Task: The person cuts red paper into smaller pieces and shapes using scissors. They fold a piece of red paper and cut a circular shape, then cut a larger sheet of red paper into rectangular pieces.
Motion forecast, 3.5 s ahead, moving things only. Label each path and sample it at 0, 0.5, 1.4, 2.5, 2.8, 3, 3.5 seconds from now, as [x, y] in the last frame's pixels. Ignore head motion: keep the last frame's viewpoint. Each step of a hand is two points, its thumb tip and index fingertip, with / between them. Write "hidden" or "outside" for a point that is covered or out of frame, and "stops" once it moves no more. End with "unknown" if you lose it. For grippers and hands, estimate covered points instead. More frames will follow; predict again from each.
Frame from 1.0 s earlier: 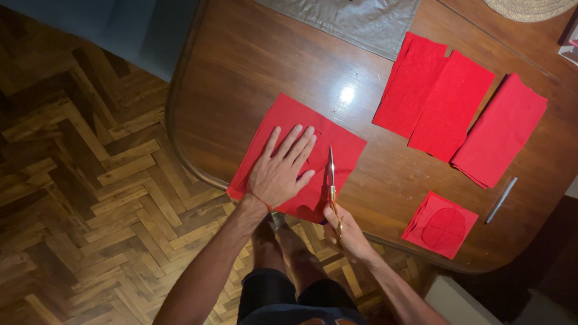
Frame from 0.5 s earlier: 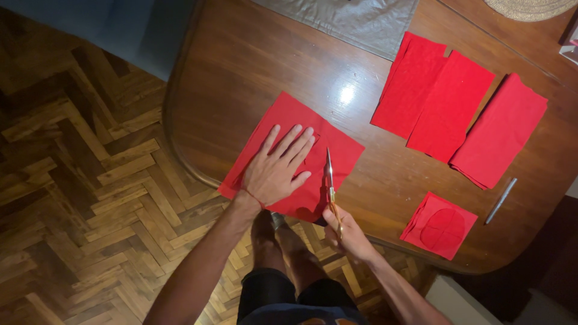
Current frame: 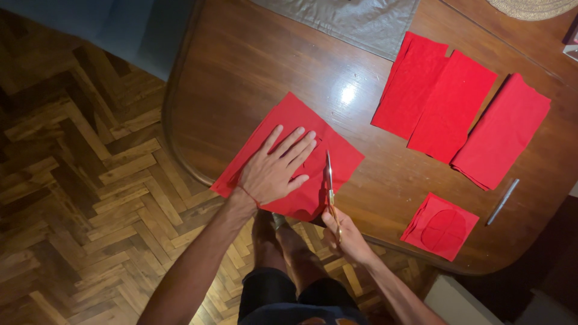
large red paper sheet: [290, 157] [286, 157] [281, 159] stops
left hand: [309, 175]/[316, 141] [306, 178]/[317, 146] [301, 178]/[318, 147] stops

